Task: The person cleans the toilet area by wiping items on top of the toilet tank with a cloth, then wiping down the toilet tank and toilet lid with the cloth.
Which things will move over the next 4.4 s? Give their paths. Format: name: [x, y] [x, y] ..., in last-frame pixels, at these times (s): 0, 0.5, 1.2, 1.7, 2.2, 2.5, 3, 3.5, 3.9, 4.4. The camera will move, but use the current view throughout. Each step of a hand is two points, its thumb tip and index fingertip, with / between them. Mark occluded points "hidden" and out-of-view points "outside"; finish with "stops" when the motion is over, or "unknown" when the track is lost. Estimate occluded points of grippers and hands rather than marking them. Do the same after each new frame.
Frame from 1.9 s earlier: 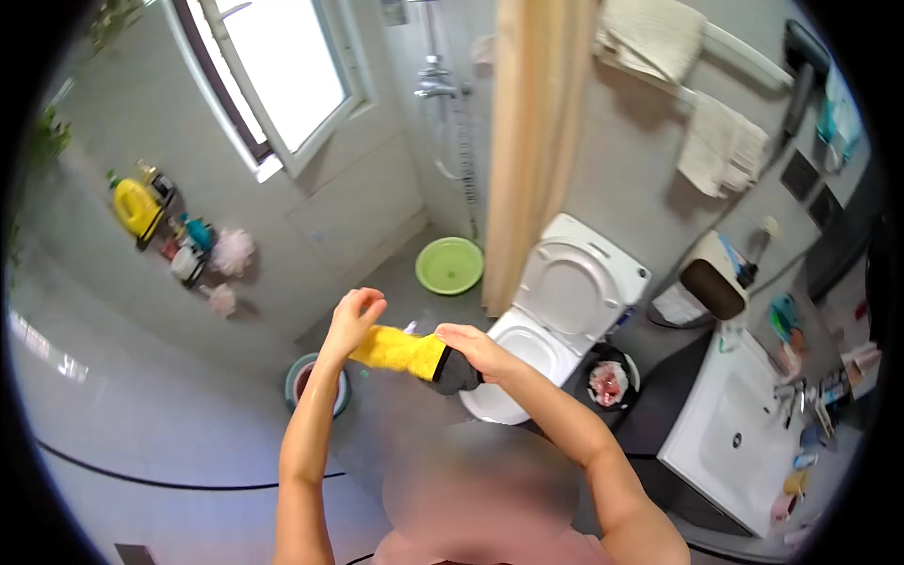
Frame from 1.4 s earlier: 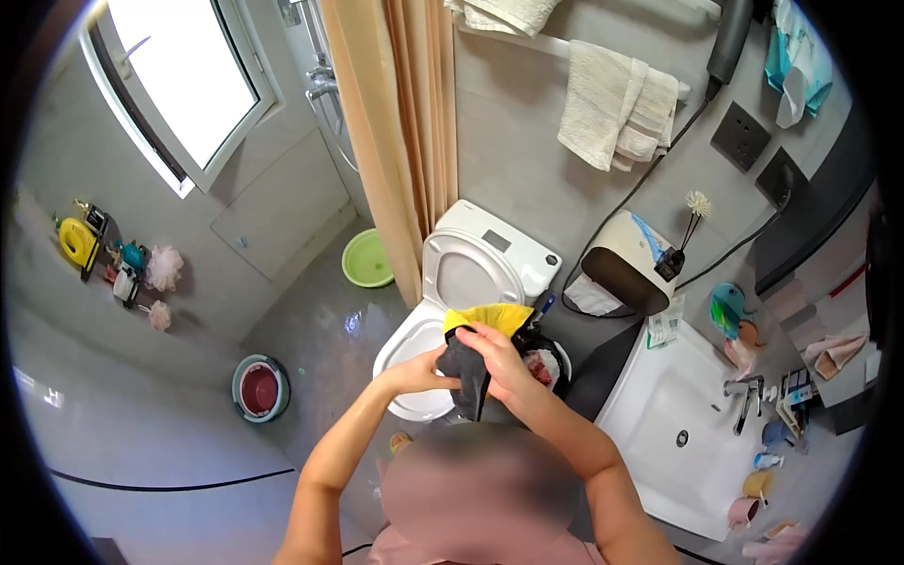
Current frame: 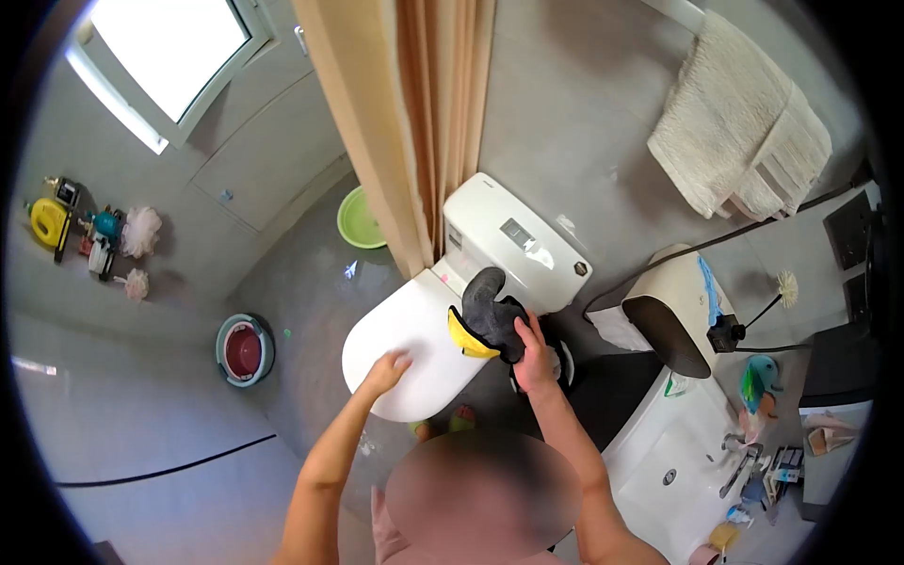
yellow and gray cleaning cloth: [487, 318] [456, 348] [497, 350] [610, 219] [609, 154] [556, 51] [535, 226] [528, 145] [606, 206] [579, 266]
left hand: [408, 361]/[406, 350] [416, 351]/[410, 340] [454, 345]/[465, 328] [585, 210]/[580, 200] [592, 162]/[589, 130] [502, 62]/[491, 39] [504, 240]/[513, 226] [480, 178]/[486, 145] [546, 213]/[573, 190] [561, 281]/[586, 268]
right hand: [522, 315]/[517, 298] [506, 319]/[501, 297] [544, 295]/[533, 271] [592, 234]/[638, 229] [598, 142]/[627, 141] [496, 13]/outside [519, 218]/[511, 200] [498, 131]/[499, 117] [583, 189]/[601, 194] [589, 277]/[587, 264]

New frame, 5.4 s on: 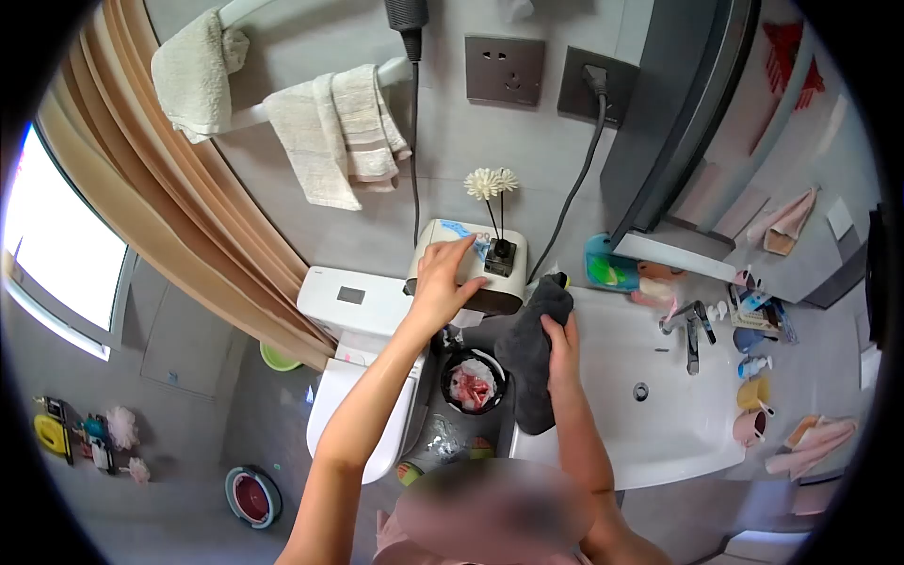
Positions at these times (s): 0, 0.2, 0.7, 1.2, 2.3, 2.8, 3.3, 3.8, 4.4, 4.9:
yellow and gray cleaning cloth: [530, 350] [536, 309] [514, 295] [527, 283] [527, 289] [515, 281] [520, 290] [527, 295] [517, 294] [511, 289]
black diffuser bottle with white flowers: [500, 257] [499, 256] [504, 255] [433, 242] [442, 235] stops
small pink hair ties: hidden hidden [474, 227] [474, 227] hidden hidden hidden [464, 255] hidden hidden
left hand: [478, 276]/[475, 240] [494, 272]/[490, 228] [496, 274]/[493, 238] [433, 255]/[423, 225] [497, 251]/[495, 243] [482, 273]/[482, 265] [489, 270]/[490, 262] [459, 257]/[456, 253] [469, 253]/[454, 262] [459, 253]/[447, 255]
right hand: [543, 314]/[546, 290] [532, 287]/[553, 251] [519, 283]/[524, 258] [547, 260]/[547, 229] [538, 261]/[541, 229] [503, 241]/[493, 224] [529, 256]/[512, 241] [545, 268]/[533, 244] [531, 261]/[519, 237] [497, 246]/[494, 219]

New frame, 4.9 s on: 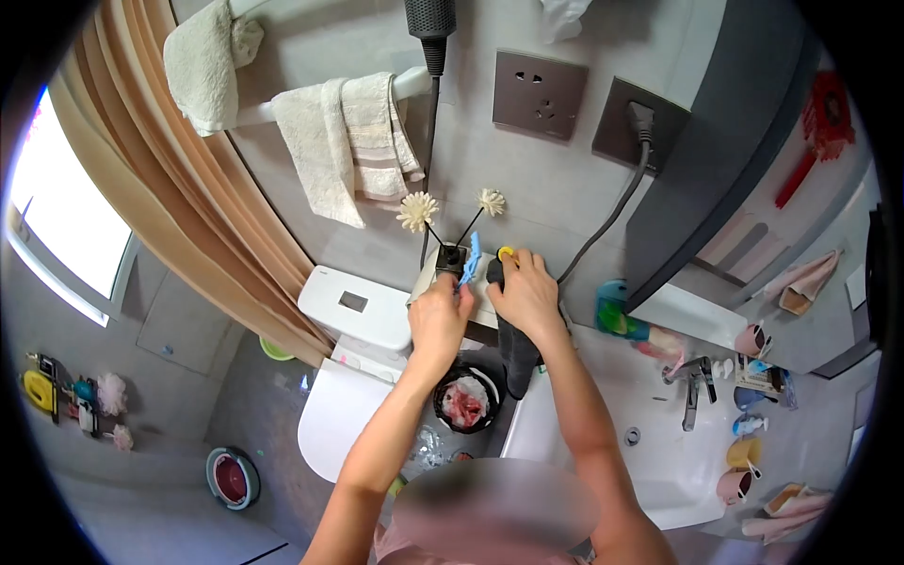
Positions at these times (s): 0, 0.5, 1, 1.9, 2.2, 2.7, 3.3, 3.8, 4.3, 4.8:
yellow and gray cleaning cloth: [514, 328] [518, 332] [519, 336] [522, 356] [518, 354] [532, 371] [525, 367] [528, 363] [526, 367] [525, 376]
black diffuser bottle with white flowers: [451, 261] [451, 261] [451, 261] [451, 261] [451, 261] [451, 261] [451, 261] [451, 261] [450, 261] [483, 256]
long blue hair clip: [470, 261] [449, 275] [449, 274] [479, 278] [512, 267] [492, 260] [506, 273] [518, 276] stops
left hand: [464, 284]/[452, 285] [443, 294]/[432, 292] [442, 293]/[431, 290] [470, 297]/[459, 295] [512, 289]/[494, 286] [510, 279]/[493, 283] [511, 281]/[500, 284] [505, 278]/[510, 271] [459, 272]/[438, 234] [486, 266]/[479, 230]
right hand: [506, 281]/[507, 252] [517, 281]/[499, 262] [502, 301]/[478, 299] [538, 314]/[518, 298] [538, 319]/[526, 296] [547, 327]/[540, 307] [526, 298]/[529, 292] [533, 292]/[539, 281] [534, 302]/[541, 292] [537, 314]/[543, 312]

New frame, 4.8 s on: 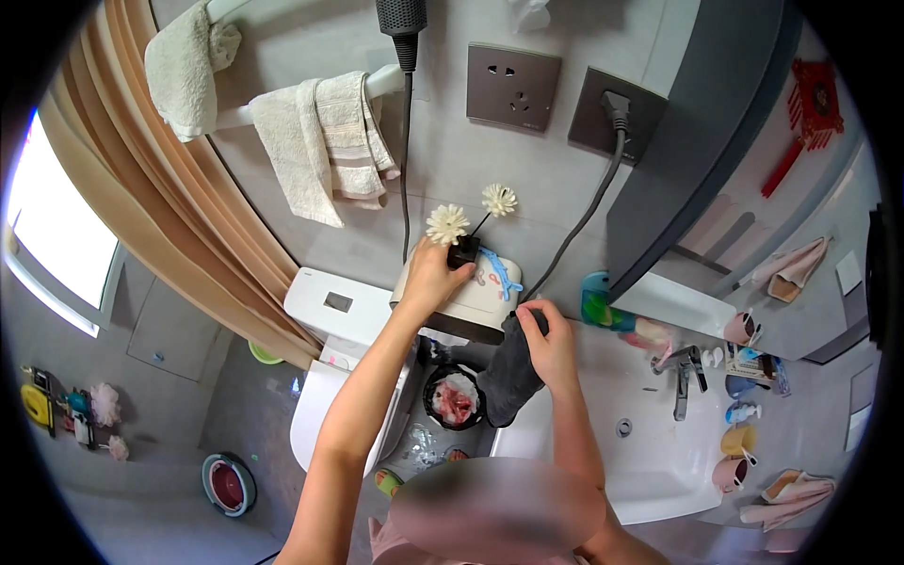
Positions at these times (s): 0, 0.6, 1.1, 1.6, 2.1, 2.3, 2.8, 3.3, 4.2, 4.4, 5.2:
yellow and gray cleaning cloth: [510, 370] [496, 379] [499, 384] [478, 377] [464, 351] [455, 342] [432, 329] [385, 284] [400, 353] [421, 345] [449, 347]
left hand: [467, 262]/[459, 226] [448, 278]/[453, 270] [491, 290]/[489, 286] [446, 331]/[452, 313] [468, 379]/[470, 327] [458, 376]/[459, 329] [431, 362]/[433, 318] [393, 303]/[381, 272] [401, 372]/[400, 351] [417, 371]/[416, 334] [423, 376]/[432, 339]
right hand: [519, 308]/[526, 306] [512, 320]/[515, 321] [522, 335]/[525, 337] [496, 333]/[507, 322] [476, 327]/[498, 296] [462, 318]/[485, 290] [439, 309]/[465, 281] [402, 253]/[433, 233] [419, 317]/[426, 301] [451, 315]/[459, 289] [473, 337]/[491, 307]

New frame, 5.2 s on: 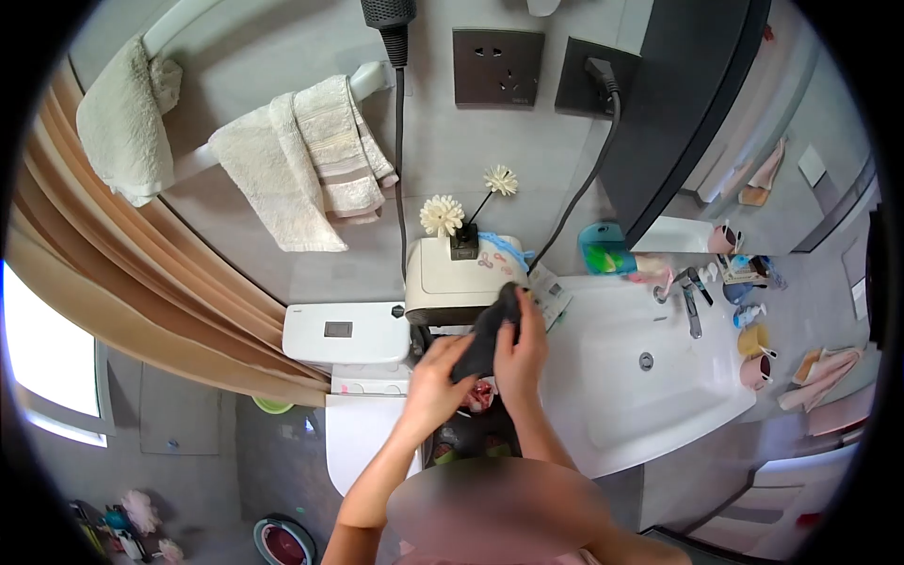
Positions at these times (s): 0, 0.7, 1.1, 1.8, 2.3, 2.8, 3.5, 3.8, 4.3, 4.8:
yellow and gray cleaning cloth: [486, 336] [377, 380] [407, 379] [471, 383] [526, 298] [538, 326] [497, 325] [456, 324] [492, 347] [406, 384]
long blue hair clip: [504, 250] [506, 248] [526, 238] [454, 275] stops
left hand: [468, 373]/[467, 334] [365, 394]/[357, 367] [391, 389]/[383, 361] [461, 398]/[456, 358] [450, 313]/[417, 275] [450, 307]/[419, 270] [378, 304]/[397, 290] [371, 305]/[398, 290] [377, 316]/[400, 303] [379, 337]/[395, 322]
right hand: [506, 319]/[515, 286] [517, 275]/[527, 266] [534, 268]/[540, 272] [476, 392]/[485, 344] [540, 263]/[535, 235] [547, 289]/[535, 271] [490, 321]/[506, 302] [433, 335]/[430, 315] [501, 333]/[527, 314] [408, 376]/[404, 350]

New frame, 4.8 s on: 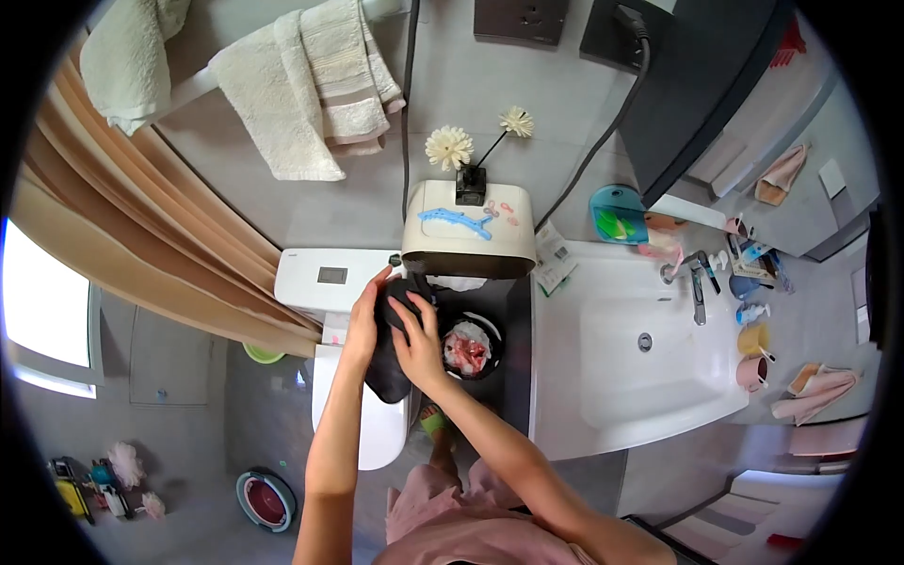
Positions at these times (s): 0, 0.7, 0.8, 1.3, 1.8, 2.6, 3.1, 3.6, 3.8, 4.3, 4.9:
yellow and gray cleaning cloth: [395, 333] [511, 333] [506, 348] [495, 456] [371, 468] [363, 315] [367, 280] [290, 285] [308, 292] [294, 283] [298, 285]
left hand: [371, 280]/[391, 267] [445, 357]/[454, 350] [441, 363]/[451, 356] [406, 412]/[417, 404] [348, 480]/[334, 455] [351, 341]/[340, 319] [327, 360]/[323, 349] [297, 324]/[286, 311] [301, 335]/[297, 327] [303, 338]/[304, 330] [298, 333]/[299, 326]
right hand: [399, 326]/[397, 297] [514, 321]/[519, 299] [514, 331]/[520, 315] [503, 425]/[516, 419] [398, 461]/[395, 442] [373, 290]/[379, 273] [350, 290]/[355, 259] [276, 283]/[270, 264] [301, 307]/[284, 298] [294, 304]/[276, 280] [288, 306]/[271, 279]

